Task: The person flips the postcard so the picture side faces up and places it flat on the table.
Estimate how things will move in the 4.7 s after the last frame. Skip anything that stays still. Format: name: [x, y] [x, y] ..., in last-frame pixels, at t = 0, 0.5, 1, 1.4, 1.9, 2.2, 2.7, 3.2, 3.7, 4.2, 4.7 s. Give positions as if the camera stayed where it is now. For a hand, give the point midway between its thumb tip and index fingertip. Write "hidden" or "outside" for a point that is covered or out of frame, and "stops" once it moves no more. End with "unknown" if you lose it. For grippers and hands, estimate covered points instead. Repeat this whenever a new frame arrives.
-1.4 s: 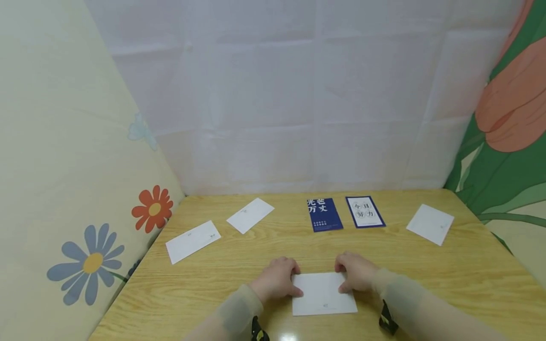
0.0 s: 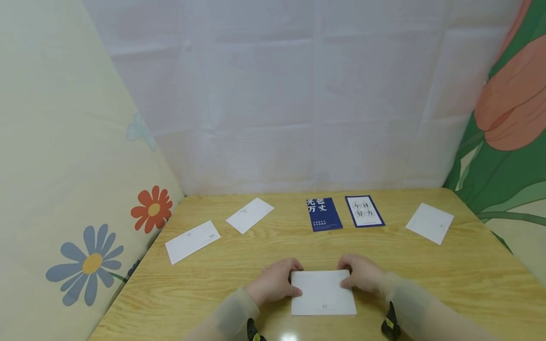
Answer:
green postcard with white back: [322, 292] [323, 289] [322, 288] [321, 283] [321, 277] [321, 273] [320, 270] [319, 269] [317, 275] [317, 279] [317, 283]
left hand: [285, 280] [283, 277] [284, 273] [284, 268] [283, 262] [282, 261] [281, 259] [278, 268] [277, 278] [278, 287] [276, 294]
right hand: [321, 277] [320, 271] [321, 269] [321, 265] [321, 260] [321, 256] [321, 254] [324, 265] [325, 280] [325, 292] [328, 297]

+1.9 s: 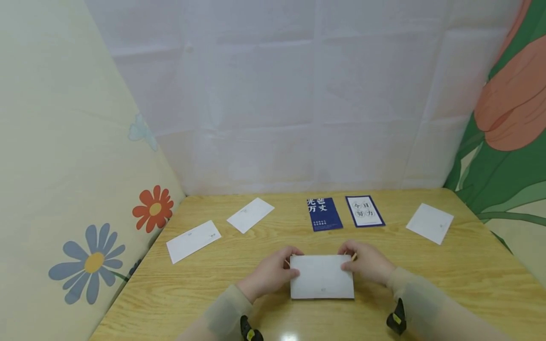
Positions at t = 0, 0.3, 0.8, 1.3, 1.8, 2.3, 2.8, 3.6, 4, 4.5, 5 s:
green postcard with white back: [322, 277] [321, 273] [320, 269] [319, 268] [318, 274] [317, 278] [317, 282] [320, 287] [322, 288] [316, 281] [309, 275]
left hand: [283, 261] [282, 260] [282, 259] [279, 268] [278, 277] [278, 286] [276, 293] [285, 306] [296, 316] [299, 317] [295, 312]
right hand: [321, 259] [321, 255] [322, 254] [325, 264] [325, 279] [325, 291] [328, 297] [319, 285] [312, 282] [304, 277] [344, 244]

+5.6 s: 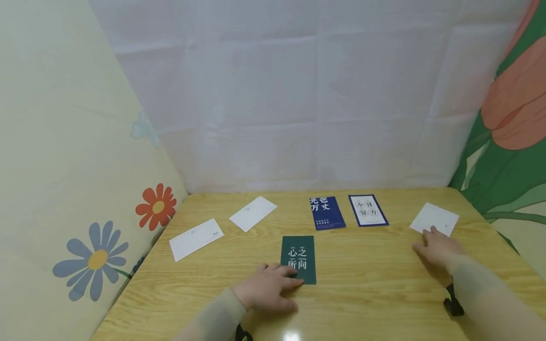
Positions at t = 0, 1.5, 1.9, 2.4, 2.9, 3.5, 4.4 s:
green postcard with white back: [298, 259] [290, 229] stops
white postcard with dark calligraphy: [434, 223] [431, 241] [418, 253] [392, 264] [355, 280] [342, 287] [331, 280]
left hand: [284, 290] [277, 253] [278, 251] [291, 257] [297, 265] [301, 281] [287, 290]
right hand: [398, 236] [396, 269] [388, 285] [374, 301] [353, 309] [342, 311] [329, 283]

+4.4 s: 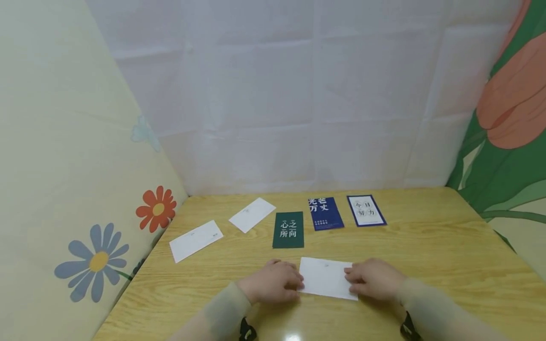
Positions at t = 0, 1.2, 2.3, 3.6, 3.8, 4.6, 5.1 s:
left hand: [286, 289] [289, 270] [287, 276] [288, 275] [288, 274] [285, 267] [286, 259]
right hand: [328, 283] [325, 271] [324, 273] [324, 273] [324, 272] [326, 265] [328, 260]

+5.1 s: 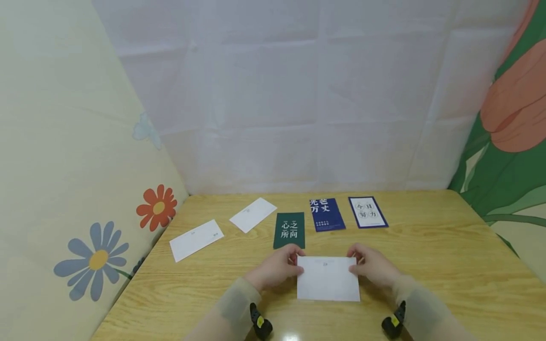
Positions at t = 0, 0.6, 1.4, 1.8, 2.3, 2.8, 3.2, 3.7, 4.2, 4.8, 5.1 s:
left hand: [287, 260] [286, 254] [286, 256] [284, 261] [282, 266] [281, 272] [279, 274] [280, 278] [284, 283] [289, 281] [291, 282]
right hand: [329, 262] [330, 254] [332, 257] [333, 262] [336, 269] [334, 276] [332, 282] [327, 288] [327, 291] [321, 287] [323, 288]

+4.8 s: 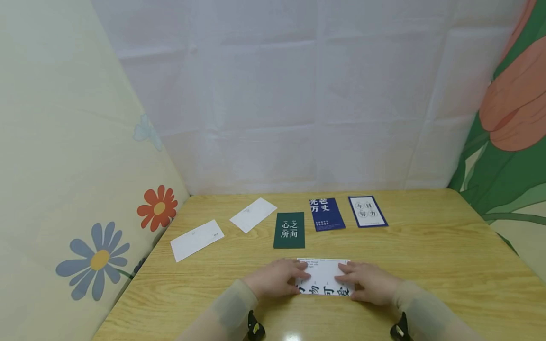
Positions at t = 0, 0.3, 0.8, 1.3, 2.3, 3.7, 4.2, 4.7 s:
white postcard with dark calligraphy: [324, 277] [324, 277] [333, 277] [344, 276] [369, 269] [387, 262] [391, 261] [397, 259]
white postcard: [253, 215] [253, 215] [253, 215] [253, 215] [253, 218] [250, 236] [245, 256] [248, 277]
left hand: [289, 281] [291, 281] [282, 269] [255, 241] [239, 236] [235, 252] [233, 277] [230, 308]
right hand: [321, 286] [323, 287] [332, 288] [341, 288] [365, 282] [381, 276] [386, 276] [390, 272]

